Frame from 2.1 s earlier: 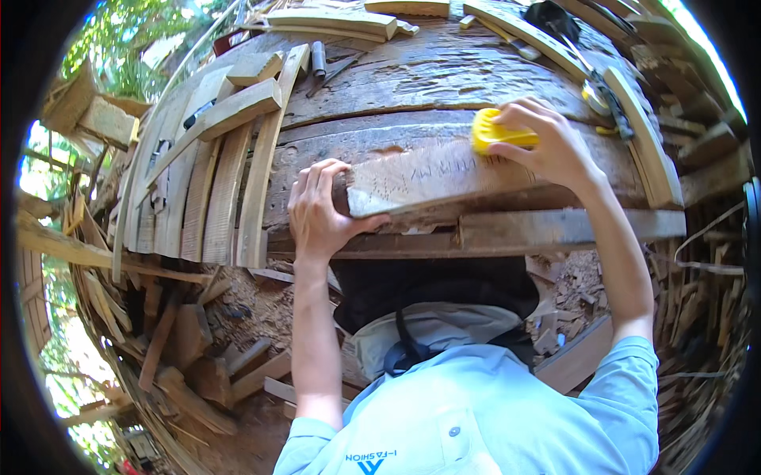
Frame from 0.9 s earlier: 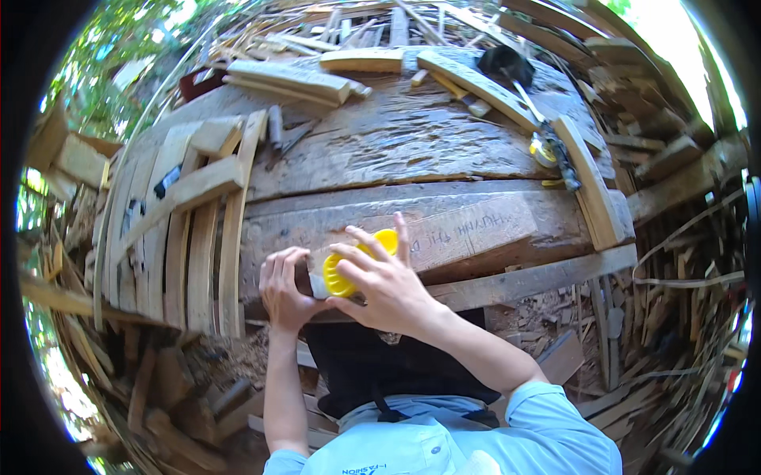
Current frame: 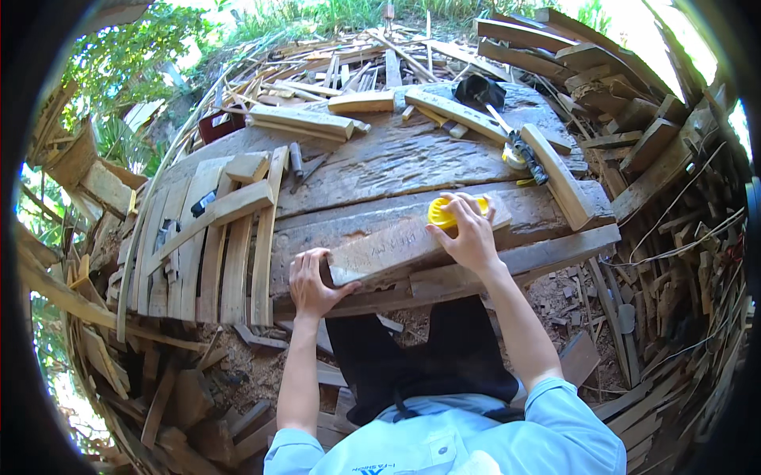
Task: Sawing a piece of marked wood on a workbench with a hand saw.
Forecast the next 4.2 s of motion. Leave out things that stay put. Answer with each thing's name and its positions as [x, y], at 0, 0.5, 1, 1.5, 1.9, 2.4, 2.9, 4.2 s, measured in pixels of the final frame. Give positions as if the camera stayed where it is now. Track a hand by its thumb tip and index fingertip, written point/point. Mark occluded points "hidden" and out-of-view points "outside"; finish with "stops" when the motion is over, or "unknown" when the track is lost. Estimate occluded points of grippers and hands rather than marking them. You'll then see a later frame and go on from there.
yellow scrub brush: [457, 210] [489, 203] [498, 202] [443, 217] stops
short wooden plank with handwriting: [416, 241] [429, 240] [440, 237] [455, 234] [441, 240] stops
left hand: [359, 281]/[326, 255] [385, 292]/[348, 266] [396, 281]/[359, 250] [397, 283]/[364, 251] [393, 292]/[350, 244] [479, 398]/[476, 363] [408, 418]/[400, 392] [421, 412]/[418, 387]
right hand: [429, 228]/[443, 207] [462, 215]/[478, 199] [476, 216]/[488, 194] [517, 343]/[525, 347] [524, 410]/[502, 428] [505, 387]/[503, 385] [499, 389]/[506, 390] [508, 422]/[510, 418]

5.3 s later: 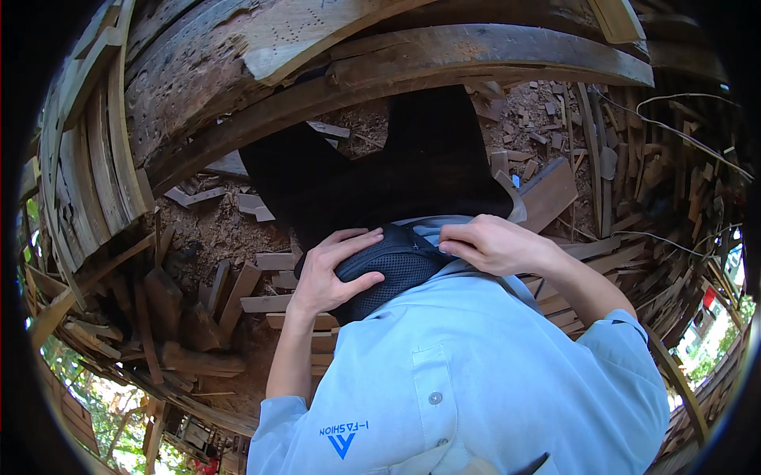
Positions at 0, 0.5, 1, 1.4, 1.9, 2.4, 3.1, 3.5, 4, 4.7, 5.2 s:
short wooden plank with handwriting: [321, 26] [321, 26] [321, 26] [321, 26] [321, 26] [321, 26] outside outside outside outside outside
left hand: [383, 279]/[378, 237] [322, 250]/[316, 239] [396, 237]/[375, 244] [504, 229]/[491, 220] [506, 243]/[497, 229] [273, 103]/[210, 73] [311, 67]/[247, 33] [307, 62]/[243, 29] [308, 59]/[251, 32] [304, 70]/[247, 41] [308, 66]/[250, 34]
right hand: [444, 246]/[450, 248] [436, 255]/[441, 243] [464, 170]/[474, 169] [515, 69]/[521, 66] outside outside [333, 7]/outside outside outside [304, 34]/outside outside

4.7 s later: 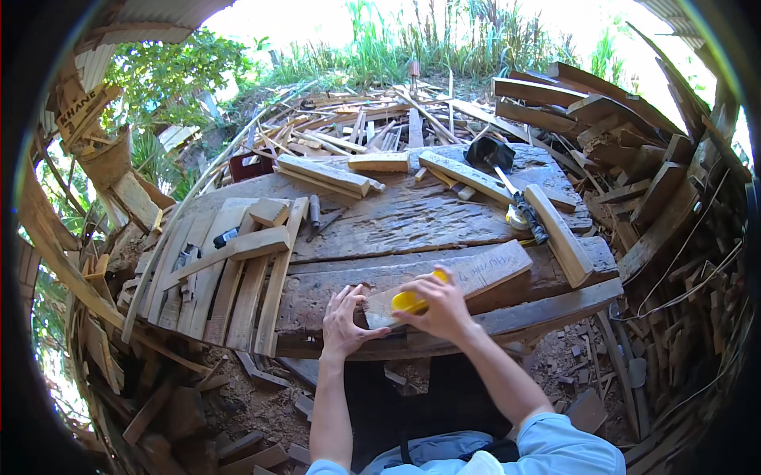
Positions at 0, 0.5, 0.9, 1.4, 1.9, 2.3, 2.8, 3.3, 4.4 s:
yellow scrub brush: [420, 292] [437, 278] [513, 258] [435, 278] [383, 291] [513, 256] [489, 256] [386, 281] [527, 252]
short wooden plank with handwriting: [453, 280] [452, 285] [443, 286] [450, 284] [449, 282] [443, 285] [430, 288] [443, 285] [441, 287]
right hand: [395, 314]/[404, 292] [413, 297]/[416, 275] [494, 263]/[499, 248] [414, 299]/[415, 277] [364, 311]/[366, 290] [490, 258]/[497, 246] [477, 260]/[483, 246] [372, 301]/[371, 281] [509, 252]/[515, 240]

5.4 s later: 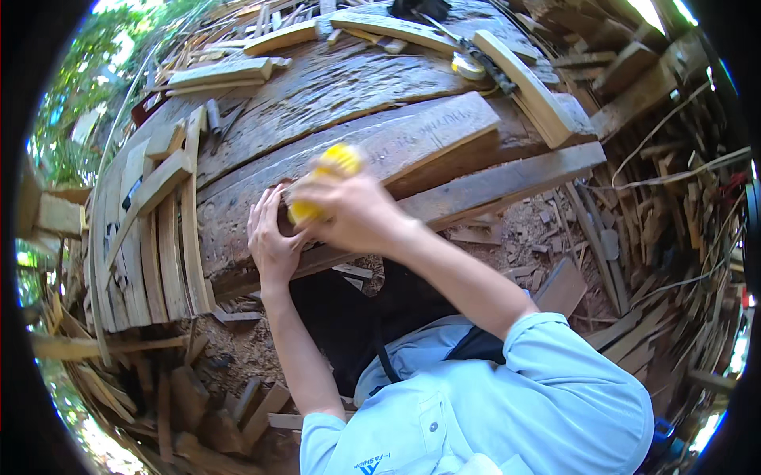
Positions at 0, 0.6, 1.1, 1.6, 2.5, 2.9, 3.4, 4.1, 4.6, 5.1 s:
yellow scrub brush: [325, 183] [382, 145] [490, 116] [394, 129] [347, 145] [406, 110] [446, 78] [461, 78] [408, 98] [296, 178]
short wooden plank with handwriting: [397, 150] [389, 158] [383, 160] [384, 161] [365, 158] [365, 165] [362, 167] [368, 151] [367, 149] [381, 138]
left hand: [322, 225]/[277, 190] [326, 222]/[280, 192] [323, 225]/[276, 194] [320, 227]/[276, 198] [314, 242]/[295, 263] [316, 245]/[296, 227] [311, 237]/[291, 220] [312, 203]/[295, 185] [308, 206]/[294, 187] [302, 210]/[292, 191]
right hand: [323, 211]/[315, 187] [360, 179]/[357, 152] [470, 119]/[475, 102] [372, 161]/[368, 138] [324, 185]/[322, 152] [367, 136]/[372, 112] [417, 90]/[421, 71] [438, 79]/[446, 67] [389, 108]/[396, 86] [285, 212]/[274, 184]

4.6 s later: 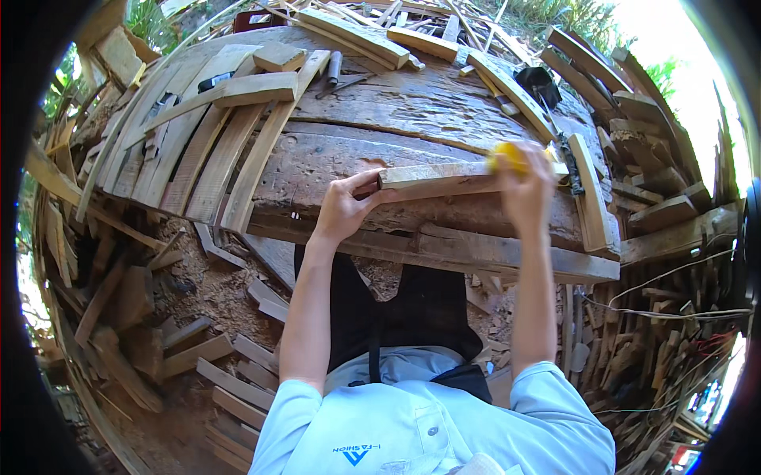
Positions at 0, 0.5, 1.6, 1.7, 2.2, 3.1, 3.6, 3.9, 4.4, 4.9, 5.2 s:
yellow scrub brush: [518, 159] [411, 166] [571, 169] [551, 166] [527, 157] [552, 157] [527, 157] [518, 157] [554, 162] [436, 155] [563, 158]
short wooden plank with handwriting: [466, 178] [478, 176] [478, 181] [469, 181] [465, 176] [475, 177] [458, 179] [461, 179] [473, 178] [484, 174] [468, 176]
right hand: [502, 158]/[514, 144] [384, 187]/[392, 159] [563, 166]/[572, 161] [536, 160]/[547, 156] [502, 155]/[513, 144] [524, 149]/[533, 140] [504, 155]/[517, 142] [496, 155]/[506, 144] [535, 155]/[545, 147] [401, 179]/[412, 149] [536, 150]/[549, 141]

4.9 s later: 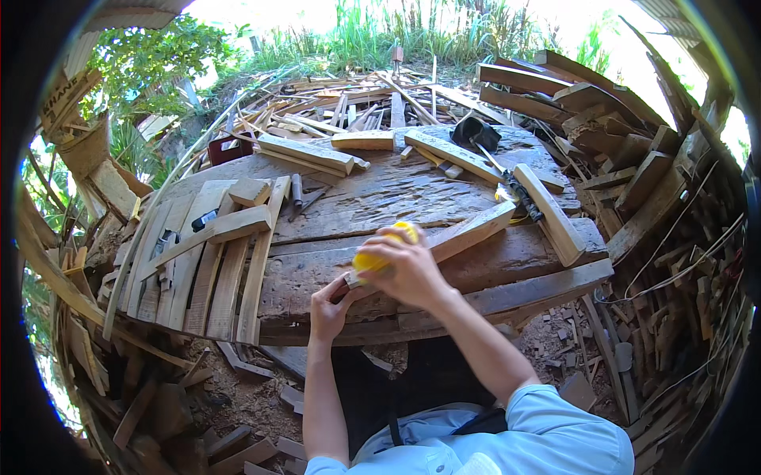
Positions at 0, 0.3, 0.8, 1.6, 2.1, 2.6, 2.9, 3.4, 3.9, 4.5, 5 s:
yellow scrub brush: [384, 247] [501, 198] [461, 222] [444, 217] [455, 206] [433, 210] [449, 220] [340, 252] [355, 212] [332, 159] [347, 179]
short wooden plank with handwriting: [438, 245] [424, 252] [351, 237] [308, 239] [327, 258] [318, 262] [322, 269] hidden hidden [361, 226] [361, 246]
left hand: [356, 293]/[349, 276] [356, 288]/[349, 271] [284, 246]/[269, 233] [405, 221]/[394, 189] [415, 263]/[411, 204] [416, 271]/[410, 213] [418, 284]/[398, 211] [398, 251]/[386, 194] [378, 239]/[356, 177] [392, 235]/[377, 194] [397, 245]/[376, 188]
right hand: [363, 276]/[363, 249] [474, 203]/[483, 189] [446, 235]/[453, 212] [431, 232]/[437, 196] [425, 249]/[441, 203] [417, 252]/[414, 215] [425, 271]/[429, 221] [334, 307]/[302, 258] [347, 242]/[319, 183] [332, 249]/[297, 201] [358, 250]/[313, 198]

